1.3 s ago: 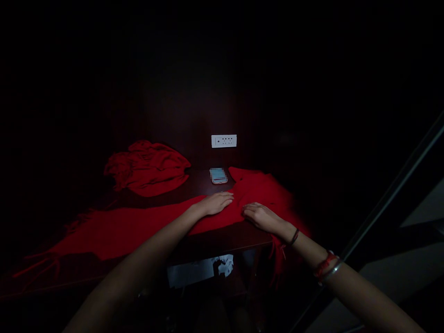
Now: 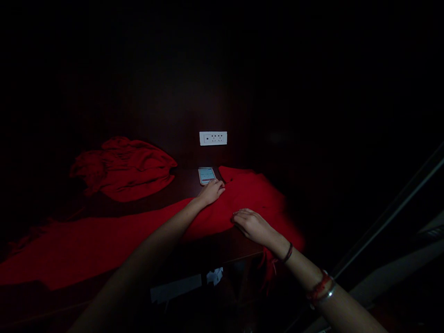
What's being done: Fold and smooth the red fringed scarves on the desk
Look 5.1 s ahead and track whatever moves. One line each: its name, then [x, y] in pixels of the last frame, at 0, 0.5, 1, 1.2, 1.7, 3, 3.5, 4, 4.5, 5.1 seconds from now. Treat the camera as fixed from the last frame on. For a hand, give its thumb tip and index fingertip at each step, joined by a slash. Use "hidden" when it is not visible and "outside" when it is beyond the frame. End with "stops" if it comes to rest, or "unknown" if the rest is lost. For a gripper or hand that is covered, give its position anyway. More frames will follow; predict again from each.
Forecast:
red fringed scarf: [160, 227] [160, 225] [160, 224] [153, 226] [148, 231] [171, 224] stops
left hand: [224, 189]/[224, 189] [224, 185]/[228, 185] [222, 199]/[223, 190] [208, 219]/[211, 205] [206, 236]/[212, 219] [154, 206]/[158, 205] [152, 205]/[150, 208] [170, 200]/[174, 201] [165, 207]/[169, 210] [168, 194]/[170, 194]
right hand: [236, 223]/[234, 225] [236, 224]/[234, 226] [237, 223]/[232, 220] [237, 223]/[232, 220] [238, 223]/[237, 223] [226, 222]/[217, 220] [200, 234]/[195, 222] stops

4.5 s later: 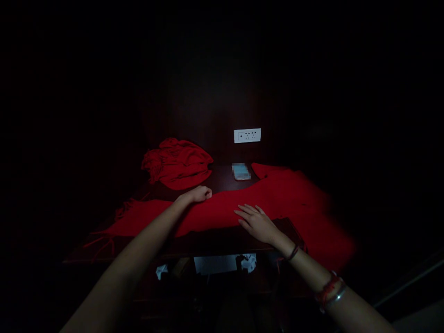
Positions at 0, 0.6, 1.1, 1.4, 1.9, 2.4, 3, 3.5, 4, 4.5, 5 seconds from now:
left hand: [207, 197]/[210, 200] [209, 186]/[210, 186] [188, 201]/[187, 202] [187, 204]/[194, 199] [187, 210]/[189, 209] [184, 207]/[187, 209] [182, 190]/[184, 190] [166, 203]/[173, 200] [170, 206]/[170, 207] [164, 198]/[168, 195] [151, 202]/[156, 201]
right hand: [240, 221]/[234, 211] [240, 221]/[234, 212] [239, 219]/[235, 212] [213, 201]/[210, 193] [210, 203]/[212, 194] [210, 203]/[212, 195] [209, 204]/[209, 191] [207, 205]/[210, 196] stops

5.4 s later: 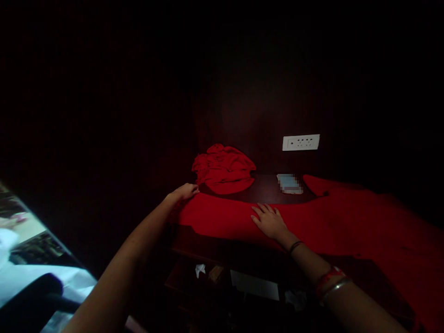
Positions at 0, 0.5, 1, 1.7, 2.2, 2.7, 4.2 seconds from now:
left hand: [198, 192]/[196, 194] [198, 197]/[197, 188] [198, 232]/[200, 218] [182, 204]/[185, 202] [190, 220]/[191, 213] [188, 210]/[192, 207] [173, 226]/[187, 218]
right hand: [252, 217]/[253, 207] [253, 217]/[253, 208] [240, 228]/[234, 219] [238, 232]/[233, 224] [239, 231]/[233, 224] [236, 236]/[231, 234] [220, 234]/[223, 234]

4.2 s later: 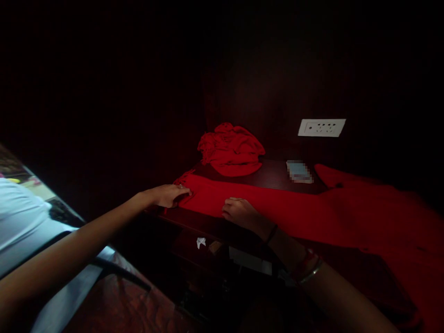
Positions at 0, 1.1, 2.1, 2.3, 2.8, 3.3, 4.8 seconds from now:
left hand: [178, 202]/[191, 196] [186, 190]/[185, 194] unknown
right hand: [224, 214]/[226, 214] [220, 215]/[223, 212] [224, 224]/[219, 215] [226, 229]/[218, 215] [229, 202]/[225, 188] [249, 212]/[250, 196] unknown

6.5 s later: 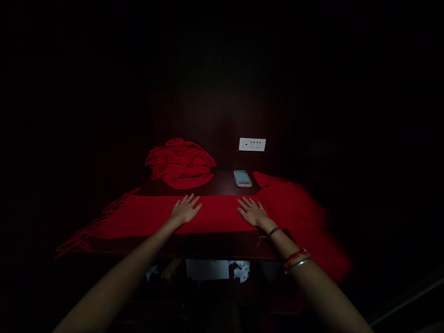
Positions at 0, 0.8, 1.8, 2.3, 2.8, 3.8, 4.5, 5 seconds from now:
left hand: [201, 205]/[197, 197] [168, 203]/[165, 196] [160, 208]/[159, 201] [172, 221]/[173, 209] [170, 208]/[167, 199] [157, 200]/[153, 194] [217, 209]/[218, 201] unknown

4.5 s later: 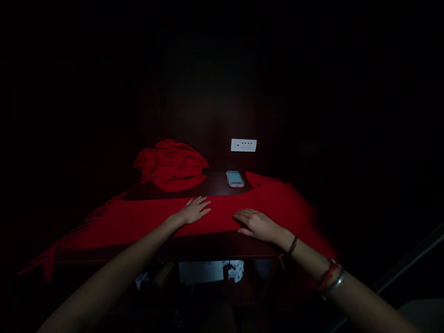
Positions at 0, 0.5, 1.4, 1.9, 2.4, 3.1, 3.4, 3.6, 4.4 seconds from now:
red fringed scarf: [207, 216] [208, 217] [201, 214] [200, 211] [201, 209] [200, 211] [211, 201] [229, 192] [261, 201]
right hand: [239, 229]/[233, 216] [225, 228]/[224, 227] [215, 225]/[210, 221] [215, 222]/[210, 222] [214, 216]/[212, 217] [221, 215]/[215, 214] [243, 200]/[239, 197] [265, 192]/[266, 189] [303, 206]/[302, 193]

